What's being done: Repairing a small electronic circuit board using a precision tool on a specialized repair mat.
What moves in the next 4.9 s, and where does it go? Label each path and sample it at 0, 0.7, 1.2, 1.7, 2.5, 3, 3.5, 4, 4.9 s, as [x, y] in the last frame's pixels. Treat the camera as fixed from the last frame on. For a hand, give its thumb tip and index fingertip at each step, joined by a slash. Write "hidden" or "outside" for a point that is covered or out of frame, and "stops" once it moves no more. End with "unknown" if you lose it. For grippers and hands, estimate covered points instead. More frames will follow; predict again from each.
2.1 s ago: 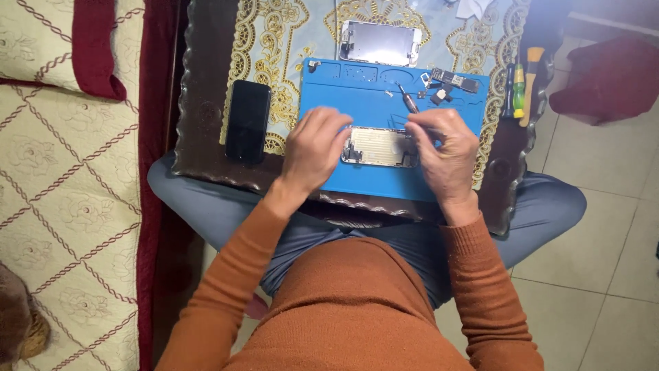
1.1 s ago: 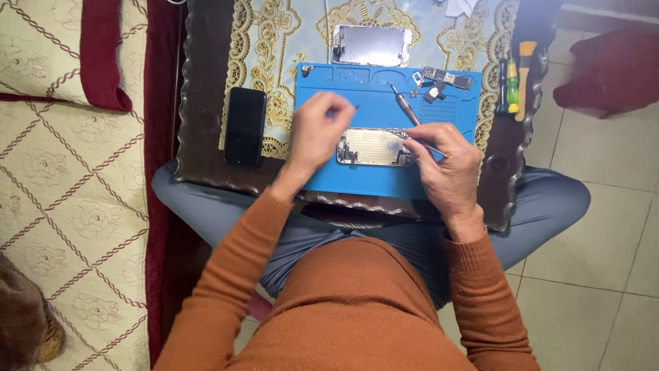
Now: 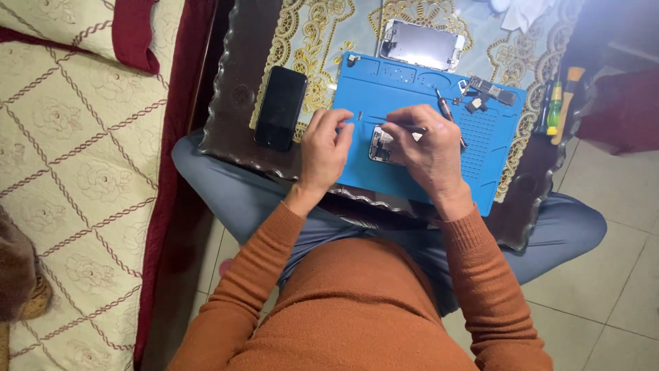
metal tweezers: [409, 128] [427, 139] [435, 145] [436, 152] [427, 151] [427, 151] [428, 153] [438, 156] [486, 167]
tiny metal bracket: [360, 114] [374, 125] [380, 132] [384, 133] hidden hidden hidden hidden hidden
left hand: [349, 124]/[351, 115] [370, 123]/[371, 117] [374, 134]/[378, 128] [376, 135]/[382, 128] [378, 148]/[383, 134] [379, 145]/[383, 138] [378, 148]/[384, 137] [375, 145]/[380, 133] [379, 139]/[380, 140]
right hand: [383, 123]/[390, 119] [407, 133]/[412, 130] [420, 140]/[427, 137] [429, 143]/[434, 144] [422, 142]/[424, 144] [422, 142]/[423, 145] [425, 144]/[427, 146] [435, 146]/[438, 150] [477, 157]/[484, 159]

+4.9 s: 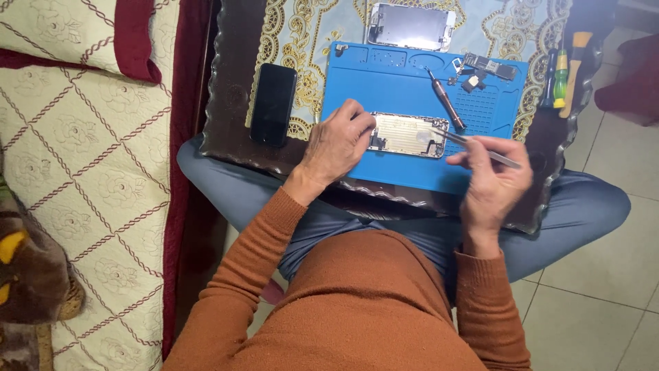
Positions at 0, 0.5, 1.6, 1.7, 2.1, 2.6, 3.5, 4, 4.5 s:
metal tweezers: [476, 147] [493, 151] hidden hidden hidden [471, 145] stops
right hand: [470, 138]/[477, 140] [480, 149]/[481, 138] [455, 130]/[464, 113] [448, 126]/[462, 110] [443, 119]/[461, 116] [404, 134]/[405, 132] [383, 137]/[379, 141] stops

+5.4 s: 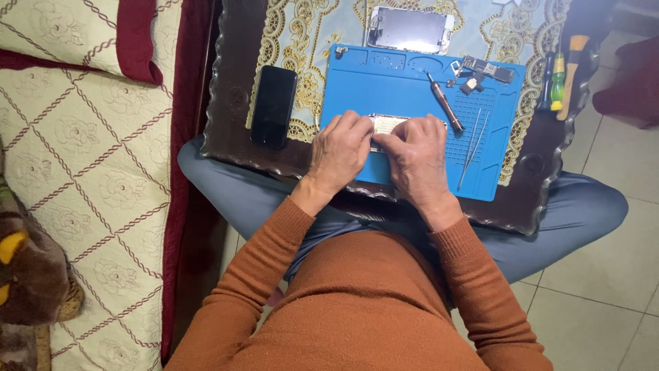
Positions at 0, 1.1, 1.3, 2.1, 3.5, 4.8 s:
precision screwdriver: [444, 102] [444, 102] [444, 102] [394, 135] [402, 136] [397, 140]
left hand: [368, 134]/[369, 134] [356, 125]/[361, 120] [357, 124]/[361, 119] [361, 104]/[369, 105] [355, 112]/[363, 123] [361, 114]/[367, 126]
right hand: [385, 139]/[378, 142] [444, 121]/[454, 113] [440, 113]/[453, 109] [396, 144]/[403, 142] [410, 144]/[408, 133] [405, 143]/[402, 138]

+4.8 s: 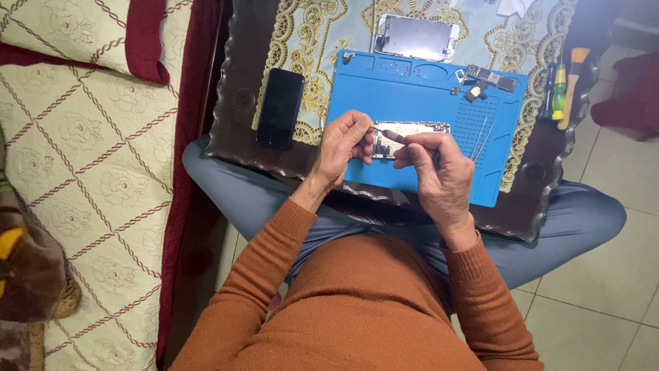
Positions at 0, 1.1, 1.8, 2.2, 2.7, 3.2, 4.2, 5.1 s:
left hand: [367, 117]/[372, 129] [367, 145]/[368, 142] [361, 147]/[373, 138] [365, 147]/[371, 137] [375, 138]/[367, 133] [369, 137]/[367, 134] [370, 142]/[369, 138] [372, 141]/[365, 127]
right hand: [411, 145]/[408, 141] [406, 141]/[405, 140] [395, 141]/[395, 140] [396, 141]/[397, 139] [405, 139]/[404, 140] [407, 142]/[408, 143] [411, 144]/[412, 144] [402, 142]/[402, 141]

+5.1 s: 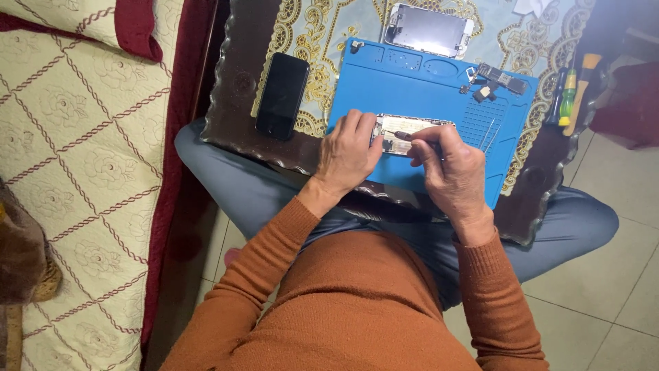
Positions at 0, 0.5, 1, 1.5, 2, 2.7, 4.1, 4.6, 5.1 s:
precision screwdriver: [413, 138] [415, 139] [416, 138] [404, 132] [402, 132] [399, 131] [422, 134] [425, 139] [421, 140]
left hand: [379, 138]/[373, 123] [380, 134]/[376, 123] [379, 133]/[376, 126] [376, 134]/[374, 121] [375, 134]/[375, 121] [376, 135]/[376, 121] [367, 127]/[367, 120] [377, 118]/[385, 124] [381, 124]/[384, 129]
right hand: [414, 142]/[413, 141] [417, 142]/[416, 142] [415, 141]/[416, 142] [405, 135]/[404, 135] [404, 133]/[403, 133] [399, 134]/[402, 131] [430, 137]/[428, 134] [444, 145]/[439, 139] [435, 147]/[433, 140]

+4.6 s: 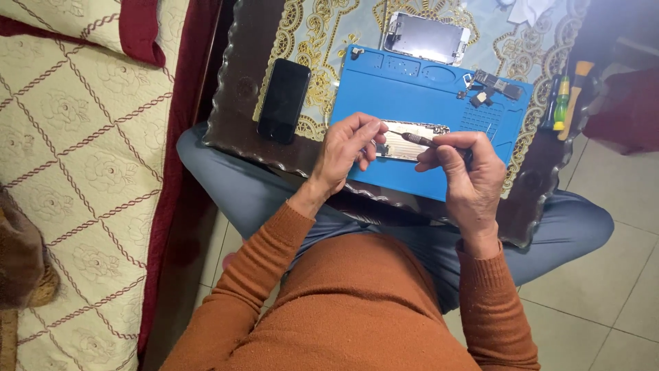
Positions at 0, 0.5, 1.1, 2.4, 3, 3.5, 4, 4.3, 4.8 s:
precision screwdriver: [424, 141] [420, 142] [417, 143] [394, 132] [392, 133] [392, 133] [392, 133] [391, 133] [380, 130]
left hand: [377, 122]/[385, 127] [380, 127]/[383, 132] [378, 127]/[382, 133] [364, 149]/[371, 134] [365, 149]/[374, 131] [366, 150]/[374, 133] [366, 150]/[372, 132] [366, 149]/[375, 131] [363, 148]/[364, 141]
right hand: [442, 147]/[437, 141] [434, 149]/[432, 142] [430, 151]/[428, 144] [399, 134]/[401, 131] [395, 136]/[397, 133] [395, 137]/[399, 134] [393, 137]/[398, 134] [393, 137]/[397, 134] [385, 127]/[394, 124]

